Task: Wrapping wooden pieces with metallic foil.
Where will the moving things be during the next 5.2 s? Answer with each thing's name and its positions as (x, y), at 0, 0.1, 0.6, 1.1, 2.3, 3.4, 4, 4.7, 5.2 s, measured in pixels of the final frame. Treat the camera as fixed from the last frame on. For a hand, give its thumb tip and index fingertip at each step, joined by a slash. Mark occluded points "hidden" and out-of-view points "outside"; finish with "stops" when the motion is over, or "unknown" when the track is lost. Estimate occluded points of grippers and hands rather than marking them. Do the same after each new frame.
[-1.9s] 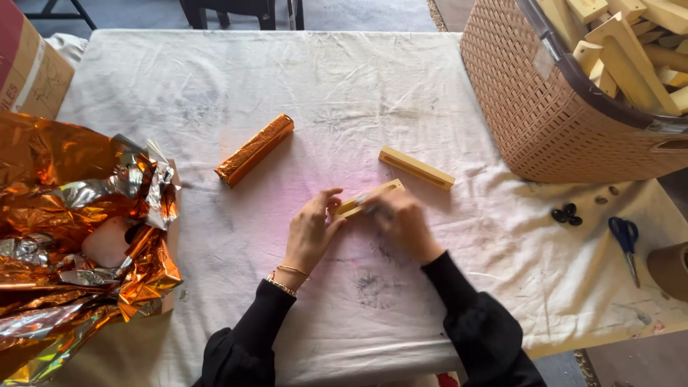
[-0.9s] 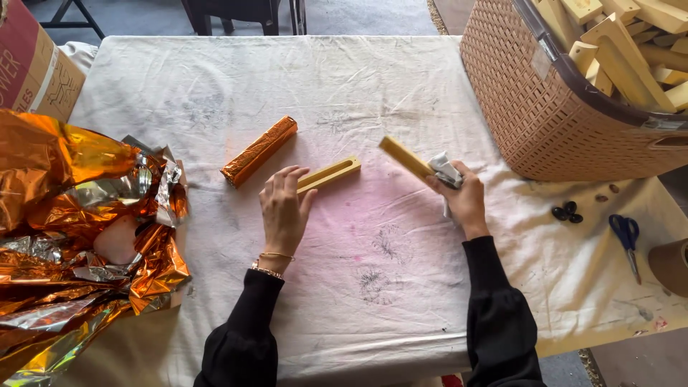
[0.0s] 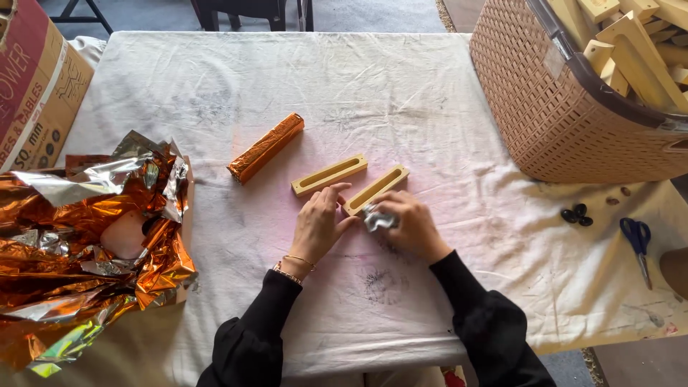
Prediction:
crumpled white wiping cloth: (378, 219) (370, 228) (373, 214) (379, 209) (379, 209) (393, 195) (369, 215) (400, 187) (387, 195)
left hand: (356, 220)/(346, 187) (354, 220)/(346, 184) (351, 219)/(348, 200) stops
right hand: (375, 220)/(372, 210) (375, 230)/(365, 219) (374, 223)/(362, 204) (381, 216)/(370, 197) (379, 218)/(367, 198) (396, 201)/(389, 186) (377, 222)/(359, 204) (403, 195)/(398, 177) (401, 197)/(395, 182)

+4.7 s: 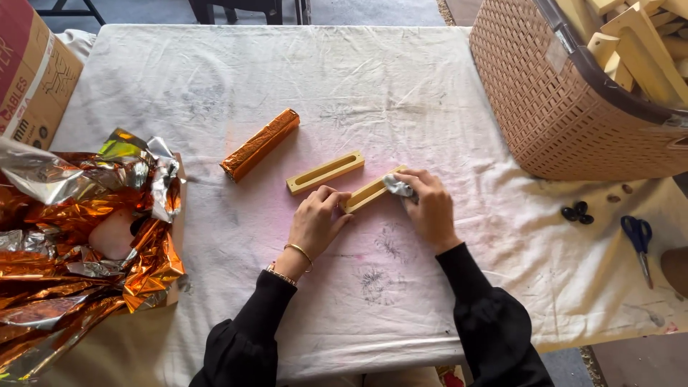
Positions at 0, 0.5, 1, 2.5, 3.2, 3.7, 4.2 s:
crumpled white wiping cloth: (399, 186) (385, 194) (363, 206) (386, 187) (363, 205) (393, 182) (396, 178)
left hand: (351, 218)/(347, 197) (352, 217)/(346, 196) (349, 218)/(346, 196) (348, 217)/(338, 172) (349, 219)/(348, 194) stops
right hand: (402, 194)/(396, 175) (399, 196)/(394, 181) (374, 212)/(367, 198) (389, 196)/(387, 183) (370, 211)/(361, 204) (395, 189)/(389, 180) (404, 188)/(401, 174)

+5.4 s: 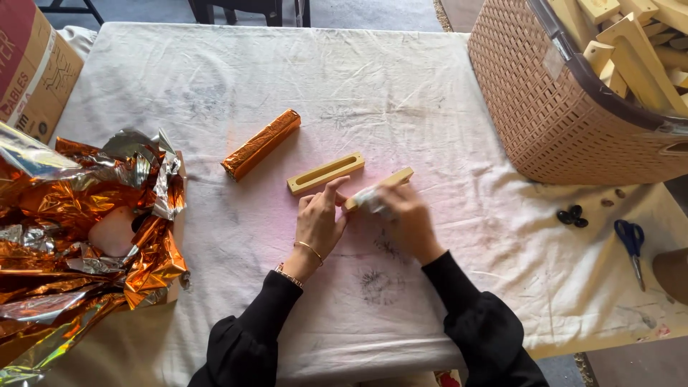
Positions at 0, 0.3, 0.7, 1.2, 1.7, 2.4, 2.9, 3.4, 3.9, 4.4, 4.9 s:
crumpled white wiping cloth: (370, 200) (401, 180) (404, 178) (389, 186) (373, 198) (387, 192) (405, 179) (394, 180) (381, 191) (370, 200) (366, 208)
left hand: (345, 210)/(346, 177) (342, 210)/(343, 176) (345, 211)/(350, 184) (347, 208)/(349, 193) (353, 205)/(349, 196) (354, 216)/(345, 181) (352, 215)/(345, 176) (352, 214)/(343, 181) (353, 214)/(343, 189) stops
right hand: (386, 192)/(385, 187) (409, 188)/(409, 174) (406, 186)/(406, 172) (403, 190)/(401, 177) (387, 200)/(380, 189) (391, 199)/(383, 191) (401, 188)/(402, 177) (402, 186)/(399, 171) (397, 192)/(393, 183) (386, 203)/(380, 191) (375, 212)/(365, 200)

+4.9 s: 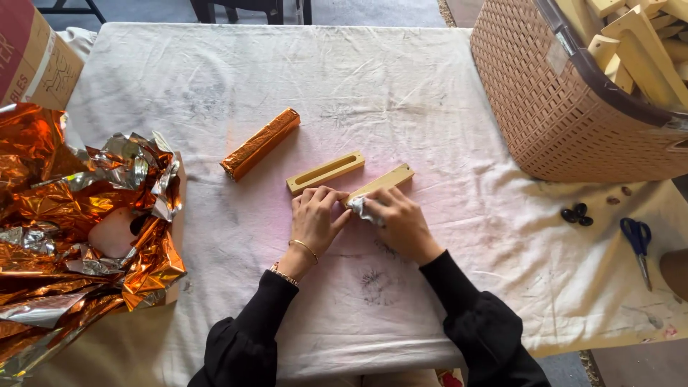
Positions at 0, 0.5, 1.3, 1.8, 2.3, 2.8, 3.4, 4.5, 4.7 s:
crumpled white wiping cloth: (365, 209) (357, 203) (370, 202) (367, 204) (378, 190) (387, 183) (356, 213) (393, 184) (360, 203)
left hand: (350, 211)/(343, 195) (343, 203)/(336, 185) (356, 206)/(348, 197) (348, 209)/(343, 199) (351, 213)/(345, 181) (354, 215)/(329, 163) (348, 215)/(328, 165) (349, 213)/(334, 169) (349, 213)/(335, 170)
right hand: (375, 213)/(364, 201) (365, 214)/(358, 199) (384, 197)/(377, 189) (376, 212)/(366, 200) (377, 199)/(372, 193) (398, 187)/(397, 177) (359, 220)/(352, 205) (385, 190)/(389, 185) (374, 198)/(370, 189)

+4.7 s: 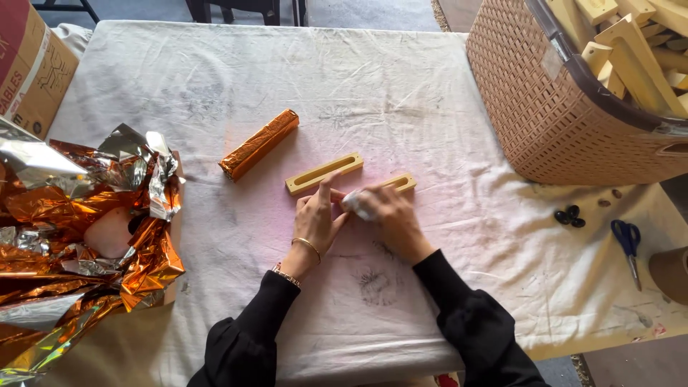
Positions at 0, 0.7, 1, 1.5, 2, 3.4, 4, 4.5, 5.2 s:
crumpled white wiping cloth: (359, 204) (407, 178) (364, 196) (382, 181) (399, 179) (386, 186) (400, 180) (404, 182) (372, 201)
left hand: (349, 214)/(335, 171) (348, 214)/(338, 174) (336, 194)/(332, 182) (351, 211)/(340, 192) (350, 212)/(339, 193) (350, 216)/(343, 194) (345, 210)/(343, 189) stops
right hand: (374, 199)/(369, 191) (408, 189)/(406, 179) (370, 207)/(360, 197) (379, 187)/(372, 180) (398, 188)/(397, 178) (387, 195)/(382, 187) (404, 186)/(397, 179) (401, 189)/(401, 183) (387, 207)/(374, 197)

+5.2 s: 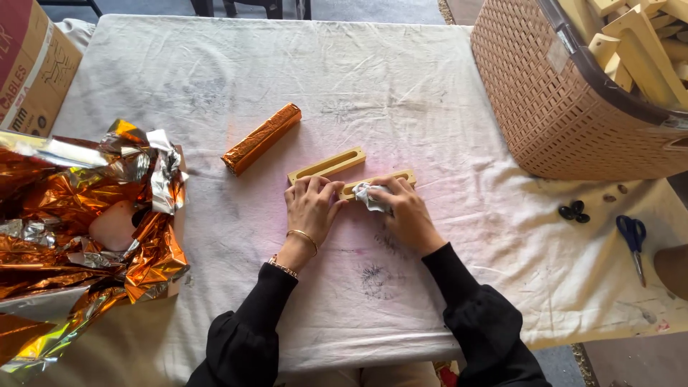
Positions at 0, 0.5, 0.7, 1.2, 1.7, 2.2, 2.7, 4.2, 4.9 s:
slotted wooden block: (327, 168) (327, 168) (327, 168) (327, 168) (327, 168) (325, 167) (345, 149) (366, 184) (367, 184)
slotted wooden block: (377, 185) (373, 184) (369, 183) (363, 183) (359, 180) (364, 188) stops
crumpled white wiping cloth: (371, 197) (386, 183) (399, 179) (398, 173) (405, 177) (481, 161) (502, 175) stops
left hand: (346, 203)/(340, 186) (343, 201)/(337, 183) (341, 200)/(334, 181) (336, 203)/(328, 169) (325, 198)/(319, 170) (302, 187)/(294, 164) (315, 173)/(307, 157) (325, 198)/(328, 175) (322, 195)/(320, 166)
right hand: (387, 203)/(373, 193) (392, 193)/(381, 182) (402, 188)/(403, 180) (408, 187)/(402, 170) (401, 184)/(400, 161) (448, 172)/(457, 140) (393, 184)/(403, 153) (398, 193)/(392, 170) (401, 195)/(397, 167)

